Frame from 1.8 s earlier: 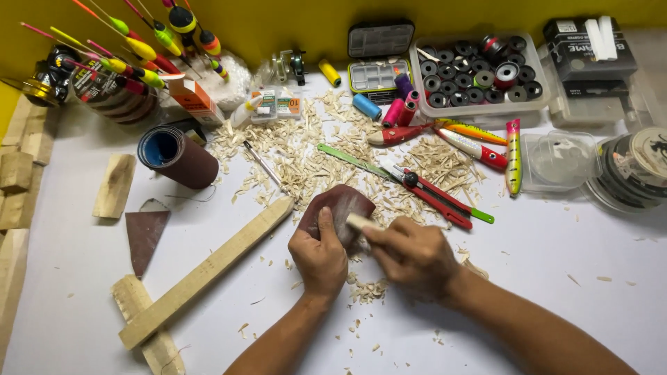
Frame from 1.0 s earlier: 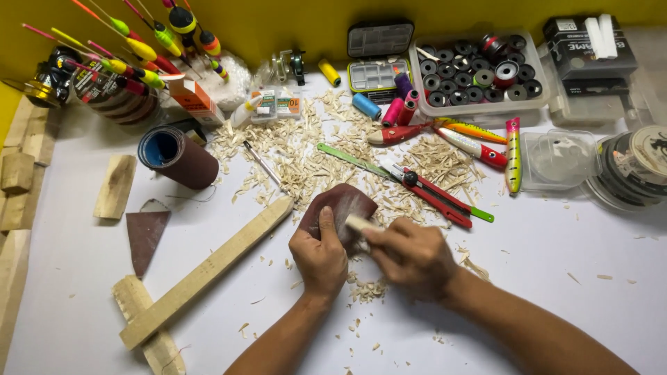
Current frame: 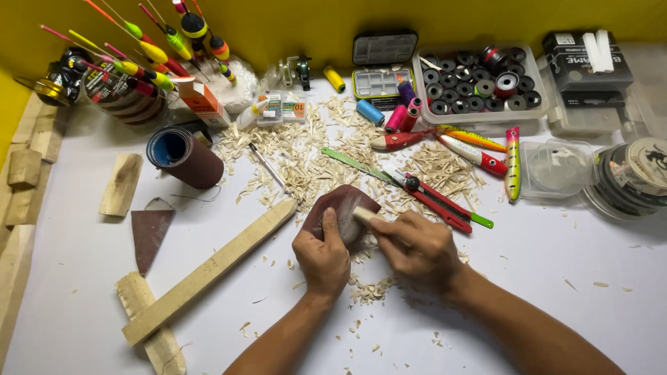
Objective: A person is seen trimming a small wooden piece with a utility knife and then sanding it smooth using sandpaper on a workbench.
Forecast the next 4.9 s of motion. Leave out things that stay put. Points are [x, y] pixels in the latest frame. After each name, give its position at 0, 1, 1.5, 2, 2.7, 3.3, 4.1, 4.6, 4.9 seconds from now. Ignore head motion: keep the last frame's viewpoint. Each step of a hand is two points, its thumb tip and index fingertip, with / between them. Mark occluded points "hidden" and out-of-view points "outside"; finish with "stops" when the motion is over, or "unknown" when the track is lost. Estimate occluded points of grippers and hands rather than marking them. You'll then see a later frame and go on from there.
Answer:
small carved wooden lure blank: [371, 219] [361, 238] [362, 248] [363, 249] [368, 231] [365, 242] stops
left hand: [327, 218]/[337, 215] [325, 216]/[334, 210] [326, 216]/[334, 210] [327, 214]/[335, 208] [320, 216]/[329, 212] [313, 209]/[323, 205] [316, 210]/[323, 203] [320, 213]/[326, 207] [314, 208]/[321, 202]
right hand: [375, 238]/[370, 235] [374, 245]/[366, 240] [370, 253]/[363, 248] [368, 256]/[360, 250] [373, 248]/[363, 243] [375, 249]/[366, 244] [372, 252]/[364, 246] stops

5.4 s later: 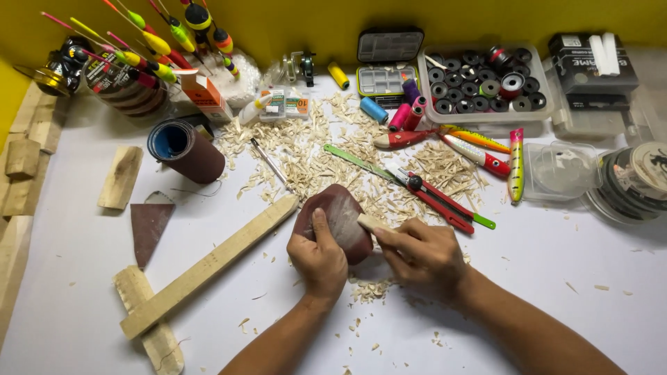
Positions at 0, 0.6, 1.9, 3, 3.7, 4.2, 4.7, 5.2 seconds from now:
small carved wooden lure blank: [375, 226] [400, 220] [400, 232] [400, 210] [395, 214] [390, 215] [387, 226] [339, 213]
worn maroon sandpaper sheet: [337, 221] [352, 218] [364, 213] [360, 214] [372, 216] [370, 218] [377, 224] [374, 234]
left hand: [318, 210]/[325, 205] [362, 218]/[332, 193] [383, 236]/[368, 222] [368, 226]/[363, 213] [364, 217]/[363, 221] [348, 222]/[352, 225] [384, 235]/[378, 215] [346, 216]/[341, 203]
right hand: [384, 236]/[377, 234] [386, 235]/[389, 203] [385, 247]/[418, 211] [408, 217]/[417, 191] [408, 220]/[413, 202] [414, 219]/[418, 200] [408, 229]/[419, 187] [393, 217]/[396, 194]

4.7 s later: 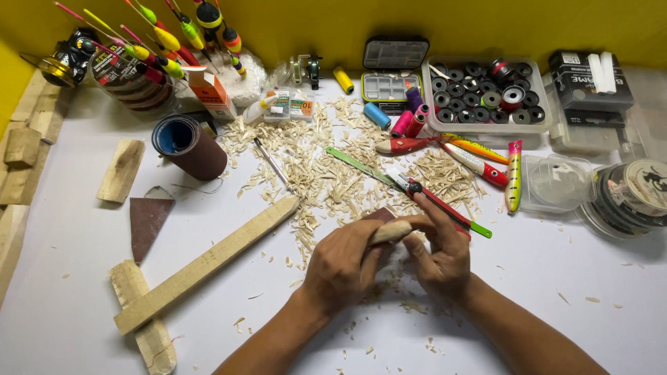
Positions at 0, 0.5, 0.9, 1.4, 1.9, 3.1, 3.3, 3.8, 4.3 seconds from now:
small carved wooden lure blank: [388, 233] [341, 218] [341, 224] [366, 235] [373, 228] [373, 238] [371, 233] [374, 231] [365, 230]
worn maroon sandpaper sheet: [378, 231] [374, 241] [389, 242] [397, 235] [398, 231] [408, 229] [394, 242] [401, 237] [388, 235]
left hand: [385, 243]/[380, 223] [347, 223]/[343, 209] [352, 226]/[345, 206] [365, 225]/[367, 232] [370, 228]/[374, 252] [368, 227]/[377, 260] [363, 221]/[375, 253] [363, 223]/[374, 256] [364, 212]/[379, 246]
right hand: [408, 238]/[420, 197] [393, 225]/[397, 202] [400, 234]/[418, 202] [387, 261]/[383, 252] [393, 252]/[379, 239] [401, 239]/[391, 232] [392, 252]/[379, 246] [387, 247]/[380, 239] [373, 265]/[364, 235]

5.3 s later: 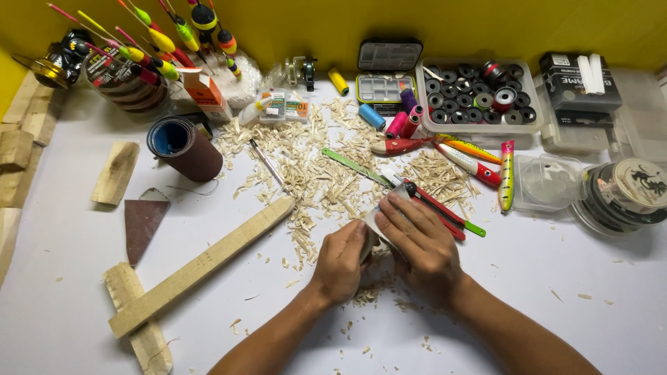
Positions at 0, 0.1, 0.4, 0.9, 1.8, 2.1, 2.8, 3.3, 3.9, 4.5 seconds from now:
small carved wooden lure blank: [368, 241] [363, 230] [363, 220] [364, 225] [378, 234] [393, 246] [382, 235] [391, 244] [382, 234] [392, 241]
worn maroon sandpaper sheet: [388, 217] [379, 220] [373, 230] [388, 228] [402, 246] [402, 243] [400, 252] [397, 243] [400, 252] [399, 246]
left hand: [360, 223]/[372, 256] [359, 221]/[363, 247] [358, 221]/[364, 245] [360, 222]/[371, 243] [388, 241]/[378, 224] [399, 255]/[393, 236] [389, 246]/[381, 229] [393, 248]/[384, 229] [389, 242]/[378, 223] [391, 247]/[388, 230]
right hand: [383, 241]/[371, 220] [376, 257]/[369, 227] [372, 247]/[369, 224] [376, 224]/[367, 205] [410, 220]/[392, 245] [416, 218]/[402, 250] [405, 218]/[389, 245] [412, 218]/[395, 238] [412, 213]/[395, 236] [414, 210]/[394, 226]

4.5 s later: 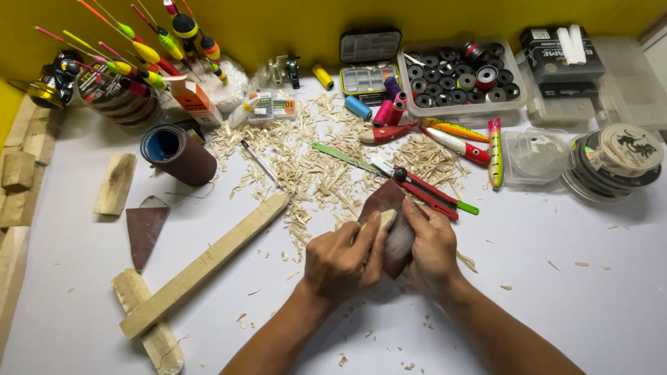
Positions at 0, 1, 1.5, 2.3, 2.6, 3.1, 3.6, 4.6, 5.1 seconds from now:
left hand: [382, 229]/[379, 213] [382, 229]/[374, 217] [386, 234]/[377, 225] [382, 225]/[372, 220] [384, 227]/[375, 224] [377, 221]/[369, 220] [384, 217]/[375, 220] [381, 219]/[372, 224] [381, 212]/[373, 222]

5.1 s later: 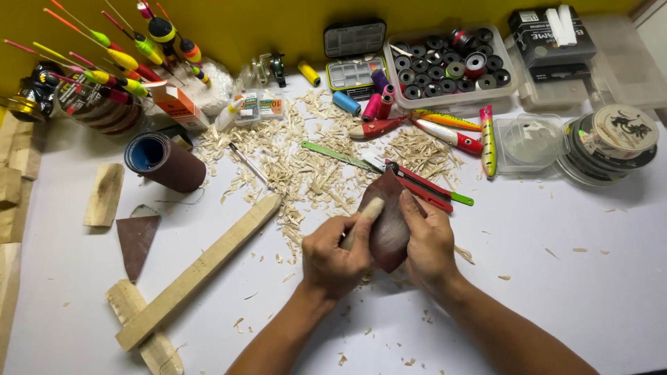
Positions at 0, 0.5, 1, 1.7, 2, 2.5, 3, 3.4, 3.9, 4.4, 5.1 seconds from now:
small carved wooden lure blank: [366, 217] [361, 208] [361, 207] [361, 205] [366, 216] [368, 216] [370, 219] [337, 215] [351, 236] [364, 239] [378, 207]
worn maroon sandpaper sheet: [387, 223] [385, 223] [384, 223] [385, 223] [388, 223] [388, 225] [388, 225] [388, 223] [381, 241] [384, 250] [388, 228]
left hand: [369, 210]/[362, 221] [363, 210]/[358, 223] [362, 211]/[359, 226] [361, 211]/[359, 225] [371, 216]/[364, 228] [369, 218]/[362, 227] [367, 216]/[363, 230] [317, 203]/[344, 228] [336, 212]/[357, 246] [349, 218]/[362, 254] [328, 210]/[343, 210]
right hand: [401, 187]/[379, 201] [402, 189]/[380, 203] [401, 189]/[378, 205] [401, 191]/[378, 204] [403, 186]/[379, 202] [400, 186]/[379, 207] [404, 187]/[382, 206] [394, 197]/[391, 179] [387, 209]/[373, 202] [381, 213]/[373, 209] [407, 191]/[400, 181]

